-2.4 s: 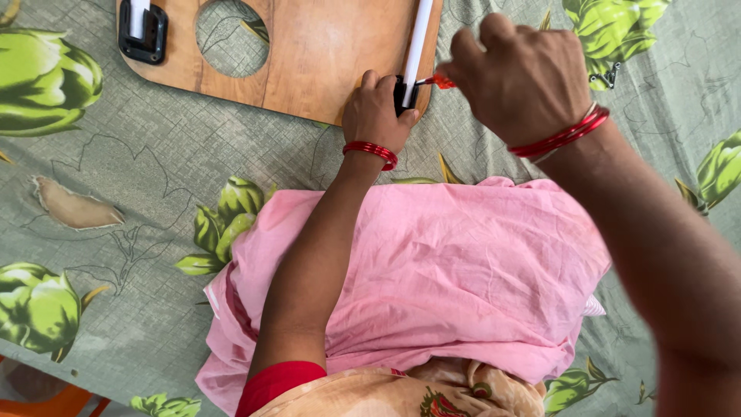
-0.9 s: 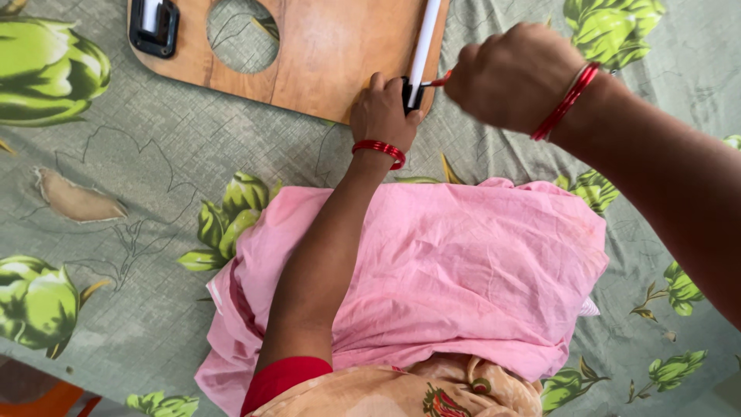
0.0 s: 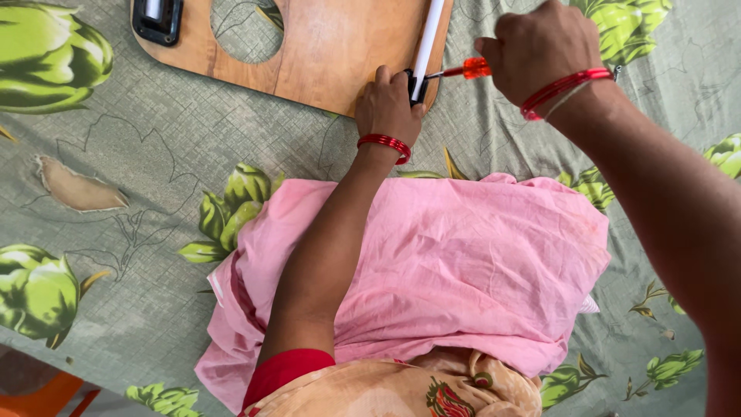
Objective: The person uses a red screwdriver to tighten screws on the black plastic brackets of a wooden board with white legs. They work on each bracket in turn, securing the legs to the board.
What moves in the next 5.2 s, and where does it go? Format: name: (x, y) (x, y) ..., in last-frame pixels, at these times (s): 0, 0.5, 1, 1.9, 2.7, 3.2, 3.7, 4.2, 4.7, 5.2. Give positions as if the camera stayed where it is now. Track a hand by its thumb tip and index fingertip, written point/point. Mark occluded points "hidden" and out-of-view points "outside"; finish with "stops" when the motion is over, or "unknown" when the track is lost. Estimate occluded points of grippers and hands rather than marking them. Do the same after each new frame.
red screwdriver: (469, 70) (463, 78) (452, 67) hidden hidden hidden (426, 80) (423, 76) (430, 78) (438, 81)
left hand: (420, 108)/(402, 89) (420, 111)/(401, 86) (422, 108)/(403, 87) (423, 111)/(408, 92) (415, 117)/(403, 85) (419, 121)/(404, 80) (417, 120)/(401, 74) (415, 121)/(397, 72) (416, 121)/(402, 73) (415, 115)/(404, 76)
right hand: (474, 47)/(499, 53) (490, 84)/(505, 86) (478, 62)/(487, 49) (462, 92)/(466, 82) (449, 88)/(457, 79) (443, 87)/(450, 79) (445, 92)/(451, 81) (444, 95)/(449, 81) (451, 80)/(453, 63) (475, 96)/(482, 95)

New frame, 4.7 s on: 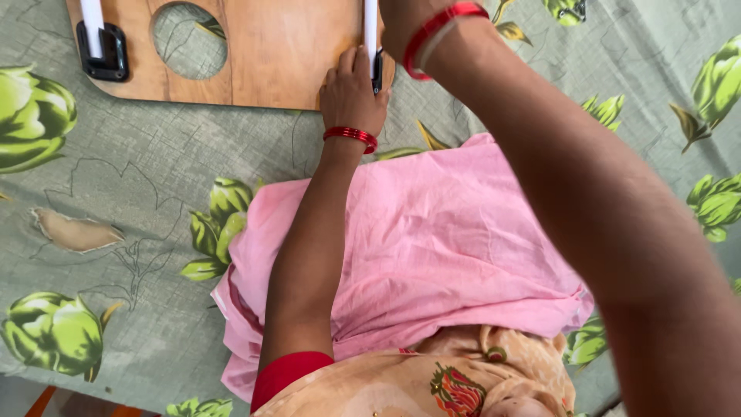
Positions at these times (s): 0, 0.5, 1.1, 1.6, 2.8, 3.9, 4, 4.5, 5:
red screwdriver: (383, 41) (385, 43) (390, 42) (394, 41) (372, 36) outside outside (535, 17) (590, 67)
wooden board with white legs: (241, 49) (241, 49) (241, 49) (241, 49) outside outside outside outside outside
left hand: (389, 89)/(361, 43) (386, 84)/(363, 45) (386, 83)/(360, 38) (381, 82)/(365, 41) (279, 46)/(228, 12) (429, 27)/(401, 2) (431, 38)/(411, 7) (465, 64)/(451, 34) (499, 86)/(488, 56)
right hand: (408, 37)/(406, 18) (427, 48)/(434, 45) (411, 24)/(412, 26) (412, 27)/(416, 21) (372, 81)/(393, 89) outside (479, 1)/(485, 5) (529, 58)/(539, 44) (587, 92)/(594, 90)

